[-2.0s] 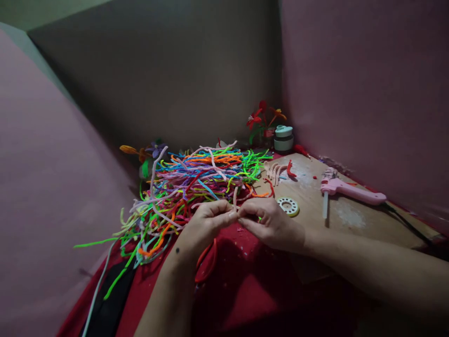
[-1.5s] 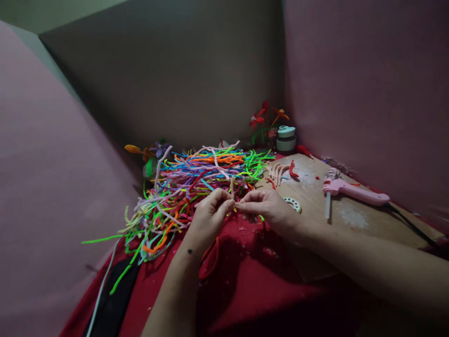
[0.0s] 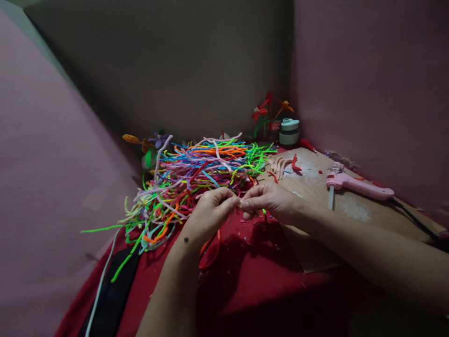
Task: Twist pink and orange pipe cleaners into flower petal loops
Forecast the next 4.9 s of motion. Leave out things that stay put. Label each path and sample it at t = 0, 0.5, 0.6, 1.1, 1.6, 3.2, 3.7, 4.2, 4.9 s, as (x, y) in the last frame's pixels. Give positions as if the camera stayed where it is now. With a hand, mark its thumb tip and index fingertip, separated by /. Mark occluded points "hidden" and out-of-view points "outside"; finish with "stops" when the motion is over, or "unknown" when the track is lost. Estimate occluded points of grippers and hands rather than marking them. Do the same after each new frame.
pale pink pipe cleaner petal: (239, 203) (241, 209) (243, 208) (241, 200) (242, 200) (248, 198) (239, 197) (241, 199) (250, 186)
short pale pink pipe cleaner piece: hidden hidden hidden hidden hidden (282, 163) (249, 183) (248, 209) (249, 195)
left hand: (241, 199)/(238, 208) (238, 195)/(238, 201) (237, 196)/(237, 202) (243, 195)/(239, 205) (246, 196)/(241, 206) (250, 199)/(249, 207) (244, 186)/(242, 184) (238, 191)/(240, 195) (255, 195)/(253, 203)
right hand: (240, 206)/(242, 213) (238, 208)/(239, 215) (238, 207)/(240, 214) (237, 209)/(242, 217) (240, 212)/(247, 221) (282, 166)/(290, 167) (249, 182)/(260, 187) (243, 204)/(252, 208) (245, 185)/(253, 191)

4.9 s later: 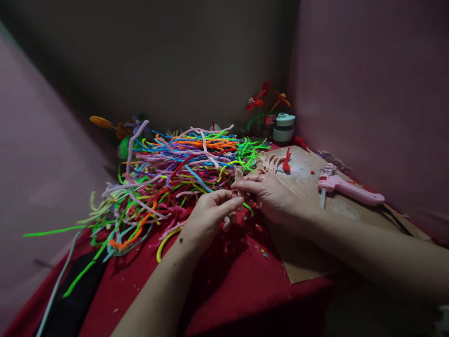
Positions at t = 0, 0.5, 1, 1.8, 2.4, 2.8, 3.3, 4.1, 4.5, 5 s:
pale pink pipe cleaner petal: (239, 187) (241, 186) (248, 182) (239, 187) (236, 195) (238, 197) (241, 197) (240, 197) (237, 199) (236, 208)
short pale pink pipe cleaner piece: (236, 198) (241, 195) (247, 191) (240, 192) (238, 200) (240, 203) (242, 203) (240, 203) (238, 205) (237, 212)
left hand: (244, 199)/(241, 206) (248, 202)/(242, 207) (256, 216)/(253, 205) (236, 202)/(245, 203) (235, 201)/(242, 202) (240, 208)/(243, 208) (232, 203)/(243, 204) (235, 203)/(241, 205) (232, 206)/(235, 212) (228, 212)/(228, 219)
right hand: (233, 186)/(242, 194) (238, 187)/(244, 190) (246, 182)/(250, 180) (238, 199)/(241, 196) (237, 204)/(239, 202) (236, 211)/(243, 206) (244, 210)/(241, 204) (240, 209)/(239, 204) (237, 208)/(241, 208) (240, 216)/(242, 215)

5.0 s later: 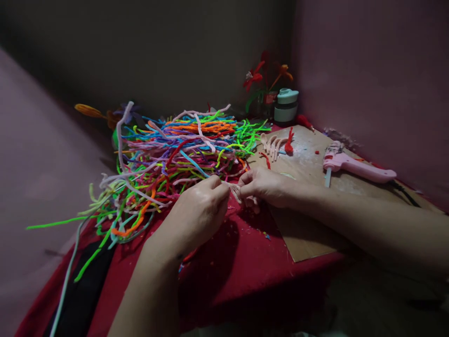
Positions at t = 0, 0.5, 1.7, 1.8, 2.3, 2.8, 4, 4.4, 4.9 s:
pale pink pipe cleaner petal: (235, 192) (237, 191) (237, 182) (237, 180) (233, 179) (236, 179) (235, 174) (235, 174) (231, 172)
left hand: (227, 197)/(228, 203) (230, 206)/(235, 202) (238, 185)/(235, 192) (236, 186)/(234, 192) (245, 188)/(236, 191) (245, 197)/(238, 188) (239, 182)/(237, 186) (237, 186)/(233, 182) (236, 182)/(235, 179)
right hand: (239, 200)/(242, 199) (234, 198)/(239, 200) (236, 192)/(242, 196) (239, 191)/(242, 192) (235, 186)/(239, 190) (237, 183)/(239, 189) (237, 180)/(243, 183) (235, 179)/(242, 185) (237, 186)/(240, 182)

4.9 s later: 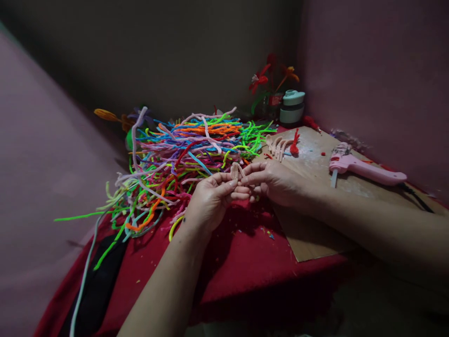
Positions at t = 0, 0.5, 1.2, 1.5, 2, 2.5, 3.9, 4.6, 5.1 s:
pale pink pipe cleaner petal: (236, 172) (235, 173) (238, 174) (236, 173) (241, 175) (245, 179) (241, 172) (242, 176) (236, 176)
left hand: (241, 182)/(240, 179) (245, 183)/(239, 184) (245, 182)/(245, 180) (242, 179)/(242, 174) (245, 181)/(242, 184) (251, 186)/(248, 189) (245, 184)/(246, 187) (244, 187)/(245, 190) (241, 179)/(238, 172)
right hand: (242, 186)/(244, 182) (242, 176)/(248, 174) (243, 183)/(245, 184) (241, 177)/(242, 185) (240, 174)/(242, 179) (242, 174)/(253, 180) (242, 180)/(247, 188) (241, 184)/(248, 190) (236, 185)/(242, 190)

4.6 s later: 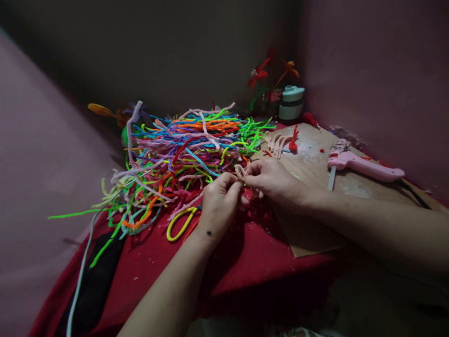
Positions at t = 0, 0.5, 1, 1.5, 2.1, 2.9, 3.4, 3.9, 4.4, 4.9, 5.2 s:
pale pink pipe cleaner petal: (240, 173) (234, 173) (236, 179) (236, 179) (236, 182) (237, 188) (237, 184) (235, 178) (234, 179) (234, 185) (236, 173)
left hand: (242, 184)/(243, 187) (239, 176)/(236, 169) (239, 178)/(237, 178) (237, 179)/(234, 185) (241, 182)/(234, 189) (238, 185)/(237, 188) (238, 184)/(236, 189) (236, 184)/(235, 181) (235, 181)/(238, 182) (234, 180)/(235, 183) (237, 182)/(236, 188)
right hand: (239, 181)/(246, 186) (234, 182)/(240, 186) (238, 188)/(243, 195) (239, 190)/(243, 193) (237, 194)/(242, 199) (232, 195)/(241, 199) (235, 195)/(241, 199) (231, 185)/(242, 193) (233, 188)/(242, 192) (232, 193)/(242, 198) (234, 180)/(241, 186)

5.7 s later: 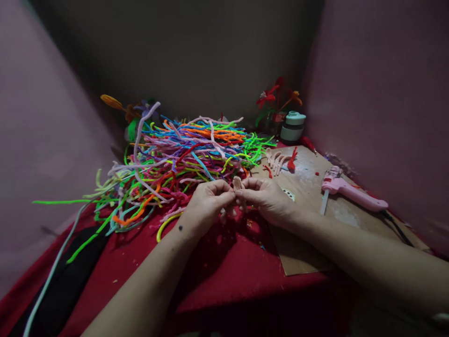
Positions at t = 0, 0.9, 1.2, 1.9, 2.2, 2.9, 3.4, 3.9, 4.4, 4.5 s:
left hand: (240, 195)/(236, 201) (238, 191)/(239, 192) (238, 189)/(241, 194) (233, 174)/(235, 185) (242, 188)/(234, 195) (237, 183)/(236, 192) (237, 189)/(236, 193) (239, 193)/(236, 197) (237, 192)/(234, 198) (234, 186)/(232, 193)
right hand: (234, 193)/(239, 197) (232, 196)/(239, 203) (232, 198)/(240, 203) (234, 193)/(239, 196) (234, 190)/(247, 197) (239, 197)/(240, 196) (234, 198)/(239, 200) (236, 203)/(241, 204) (235, 193)/(247, 199) (238, 188)/(247, 194)

